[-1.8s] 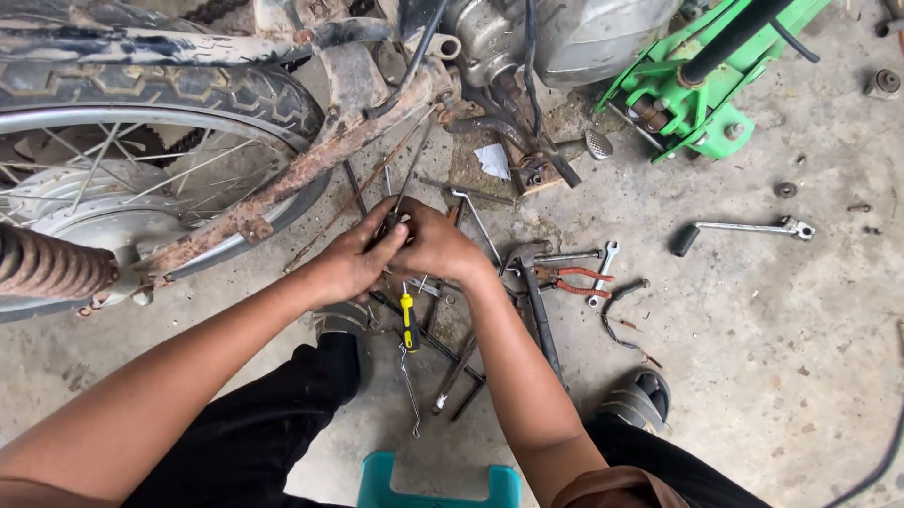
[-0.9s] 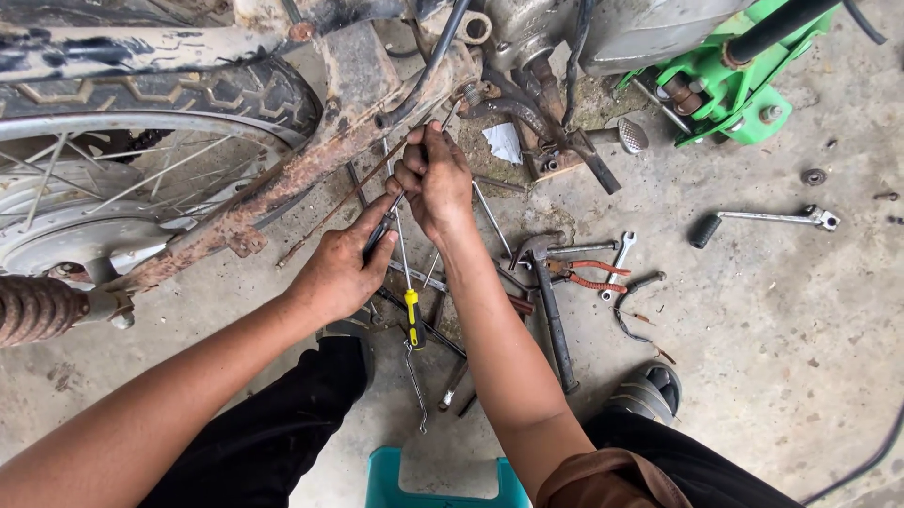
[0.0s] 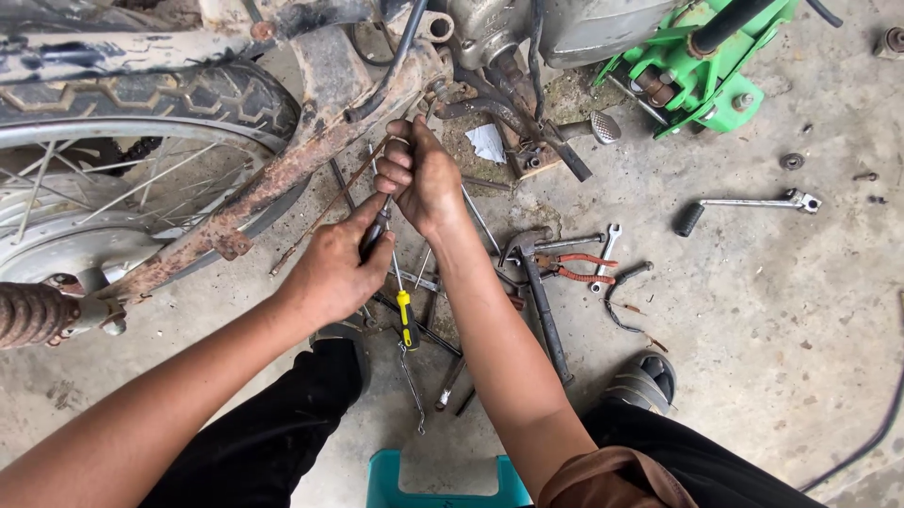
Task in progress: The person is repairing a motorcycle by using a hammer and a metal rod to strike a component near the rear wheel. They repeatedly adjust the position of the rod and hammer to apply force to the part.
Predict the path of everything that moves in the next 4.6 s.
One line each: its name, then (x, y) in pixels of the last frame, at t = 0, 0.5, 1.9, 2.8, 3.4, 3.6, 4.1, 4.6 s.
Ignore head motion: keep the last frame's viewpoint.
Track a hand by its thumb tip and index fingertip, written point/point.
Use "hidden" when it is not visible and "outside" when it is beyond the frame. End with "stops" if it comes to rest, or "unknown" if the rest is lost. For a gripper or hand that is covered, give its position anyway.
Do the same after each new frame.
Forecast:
long screwdriver with dark handle (metal rod): (388, 205) (429, 211) (484, 188) (477, 168) (490, 189) (498, 189) (511, 187) (505, 190)
claw hammer: (541, 301) (541, 301) (523, 296) (663, 423) (544, 310) (525, 329) (533, 310) (522, 318)
left hand: (386, 227)/(385, 198) (436, 255)/(424, 225) (495, 174)/(493, 182) (482, 159)/(495, 166) (499, 169)/(505, 170) (509, 179)/(513, 175) (529, 174)/(531, 166) (511, 183)/(506, 173)
right hand: (421, 117)/(394, 128) (424, 135)/(403, 148) (510, 289)/(528, 280) (632, 377)/(625, 392) (547, 275)/(535, 287) (578, 277)/(532, 285) (596, 283)/(562, 288) (572, 249)/(549, 264)

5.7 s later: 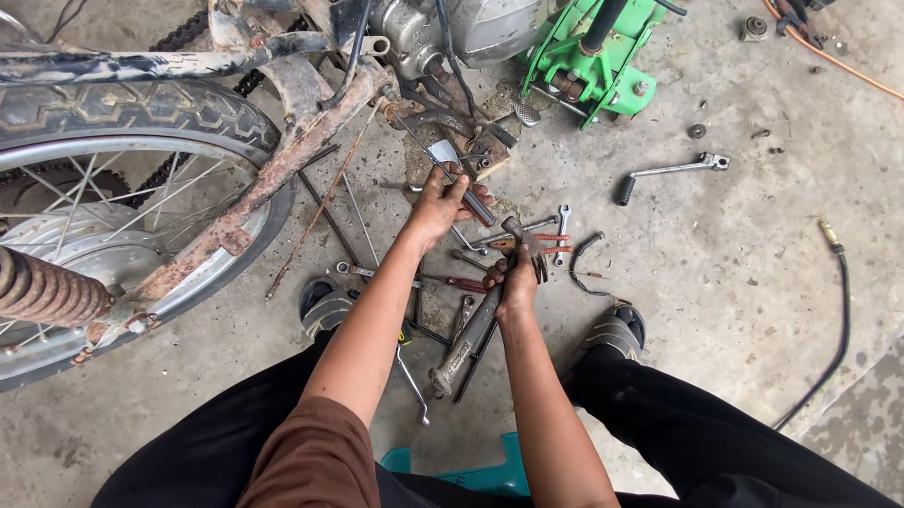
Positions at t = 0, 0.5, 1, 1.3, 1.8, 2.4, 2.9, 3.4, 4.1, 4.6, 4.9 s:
long screwdriver with dark handle (metal rod): (455, 183) (455, 184) (457, 187) (459, 178) (460, 183) (457, 175) (426, 184) (435, 210) (415, 247) hidden hidden
claw hammer: (489, 299) (488, 301) (488, 304) (492, 297) (494, 298) (479, 296) (487, 299) (483, 302) (509, 298) (398, 234) (384, 226)
left hand: (463, 177)/(460, 172) (461, 176)/(459, 171) (464, 174)/(458, 169) (472, 163)/(463, 164) (470, 169)/(459, 167) (479, 165)/(468, 165) (451, 173)/(438, 176) (455, 221)/(442, 210) (423, 246)/(418, 232) (319, 200)/(310, 178) (274, 188)/(267, 171)
right hand: (524, 245)/(505, 251) (522, 246)/(503, 252) (539, 244)/(515, 253) (541, 253)/(520, 261) (552, 269)/(529, 270) (536, 251)/(508, 265) (540, 255)/(515, 267) (508, 254)/(499, 263) (496, 274)/(495, 272) (429, 178)/(415, 183) (418, 169)/(402, 178)

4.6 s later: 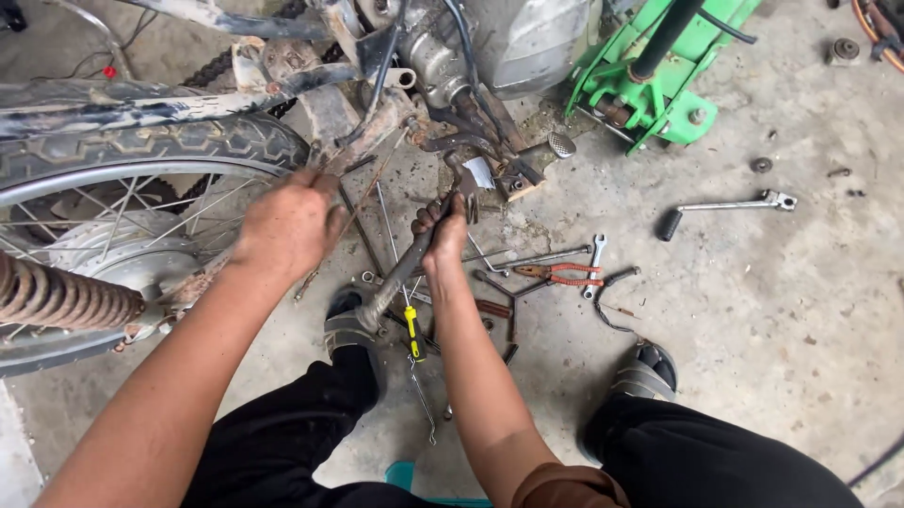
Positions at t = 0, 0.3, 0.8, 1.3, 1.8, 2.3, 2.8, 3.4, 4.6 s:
claw hammer: (421, 247) (406, 239) (409, 242) (415, 242) (419, 239) (444, 226) (442, 229) (439, 249) (413, 241)
left hand: (339, 216)/(333, 193) (298, 200)/(295, 183) (309, 187)/(309, 163) (308, 184)/(308, 159) (307, 185)/(307, 159) (308, 188)/(309, 162) (308, 189)/(309, 163) (421, 193)/(412, 187) (307, 210)/(297, 169)
right hand: (458, 193)/(442, 197) (445, 185)/(428, 193) (451, 196)/(437, 202) (436, 194)/(423, 200) (443, 184)/(428, 197) (466, 166)/(450, 184) (466, 169)/(449, 184) (465, 195)/(445, 209) (443, 187)/(422, 200)

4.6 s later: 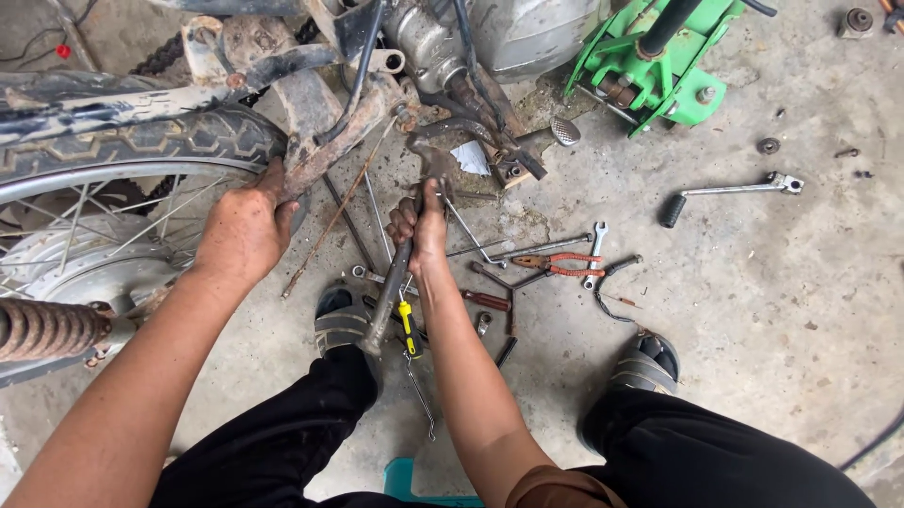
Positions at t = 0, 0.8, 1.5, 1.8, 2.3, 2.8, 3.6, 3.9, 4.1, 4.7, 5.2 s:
long screwdriver with dark handle (metal rod): (422, 266) (422, 266) (422, 266) (422, 266) hidden hidden (403, 294) (393, 271) (406, 210) (401, 195) (383, 211)
claw hammer: (408, 240) (431, 235) (523, 292) stops
left hand: (292, 210)/(279, 165) (290, 210)/(275, 164) (408, 237)/(404, 223) (389, 243)/(387, 241) (375, 269)/(374, 267) (364, 275)/(362, 274) (373, 271)/(377, 257) (380, 260)/(379, 258) (392, 190)/(421, 214) (393, 212)/(389, 185) (374, 233)/(351, 215)
right hand: (438, 180)/(416, 194) (457, 177)/(437, 195) (498, 277)/(490, 264) (520, 263)/(517, 249) (421, 236)/(413, 223) (414, 240)/(421, 219) (405, 314)/(409, 302) (410, 285)/(398, 275) (431, 226)/(441, 212) (358, 246)/(363, 230) (338, 233)/(345, 226)

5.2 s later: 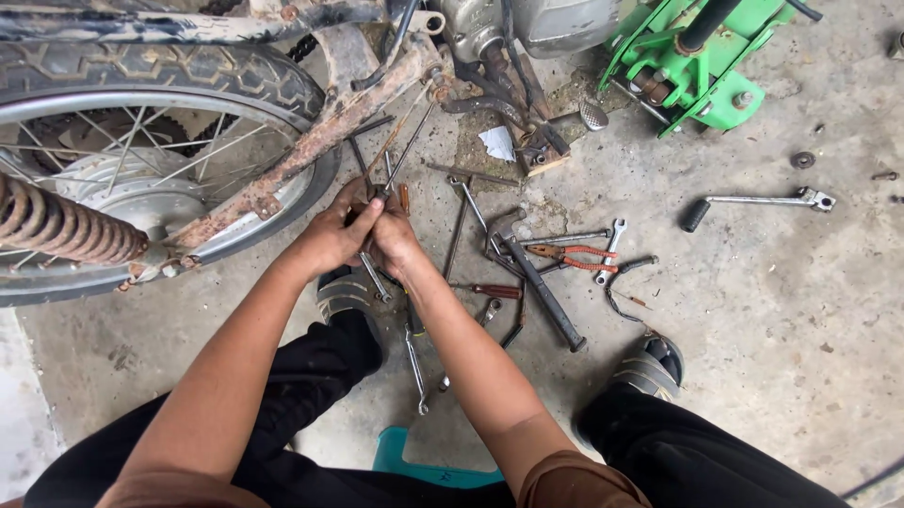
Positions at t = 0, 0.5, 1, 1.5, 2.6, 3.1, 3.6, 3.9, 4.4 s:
long screwdriver with dark handle (metal rod): (394, 172) (387, 169) (380, 152) (371, 141) (410, 143) (408, 133) (439, 134) (465, 170) (458, 230)
left hand: (386, 199)/(367, 183) (373, 195)/(368, 181) (362, 172)/(361, 172) (367, 171)/(358, 173) (395, 190)/(391, 185) (406, 165)/(398, 175) (432, 161)/(444, 186) (449, 187)/(441, 218) (426, 178)/(412, 195)
right hand: (354, 201)/(361, 196) (352, 198)/(369, 195) (347, 163)/(357, 172) (394, 121)/(383, 130) (410, 137)/(396, 138) (419, 119)/(402, 126) (438, 125)/(422, 137) (460, 136)/(445, 138) (446, 211)/(437, 197)

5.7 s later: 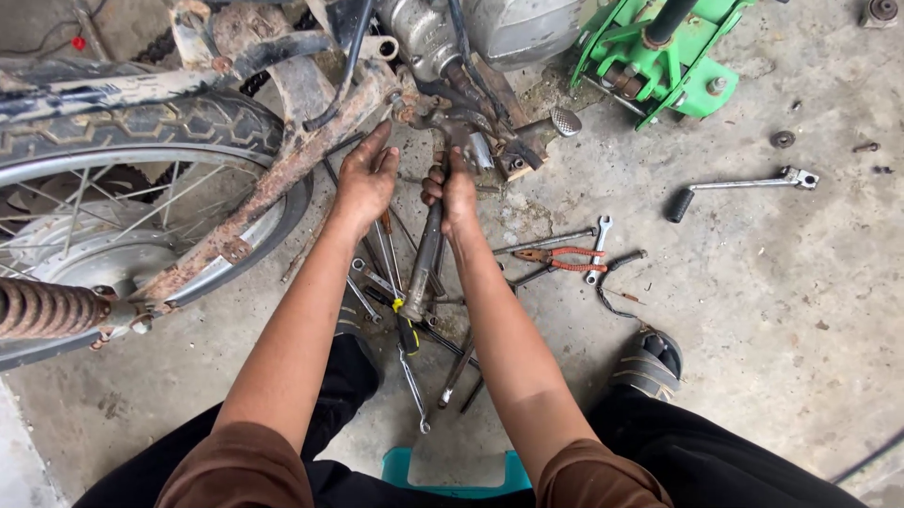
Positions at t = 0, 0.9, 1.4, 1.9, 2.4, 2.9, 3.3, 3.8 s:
long screwdriver with dark handle (metal rod): (412, 247) (412, 247) (412, 247) (412, 247) (431, 252) (448, 221) (426, 190) (462, 147)
claw hammer: (438, 212) (424, 209) (446, 213) (489, 253) (511, 262) (503, 263) (509, 251) (491, 229)
left hand: (392, 155)/(388, 125) (388, 153)/(384, 123) (412, 149)/(405, 129) (404, 251)/(387, 255) (436, 259)/(420, 257) (364, 222)/(363, 206) (355, 196)/(353, 177) (391, 180)/(388, 168)
right hand: (455, 149)/(436, 158) (451, 153)/(433, 171) (457, 156)/(441, 170) (485, 193)/(477, 208) (503, 203)/(492, 217) (482, 187)/(471, 201) (476, 175)/(463, 190) (462, 173)/(450, 188)

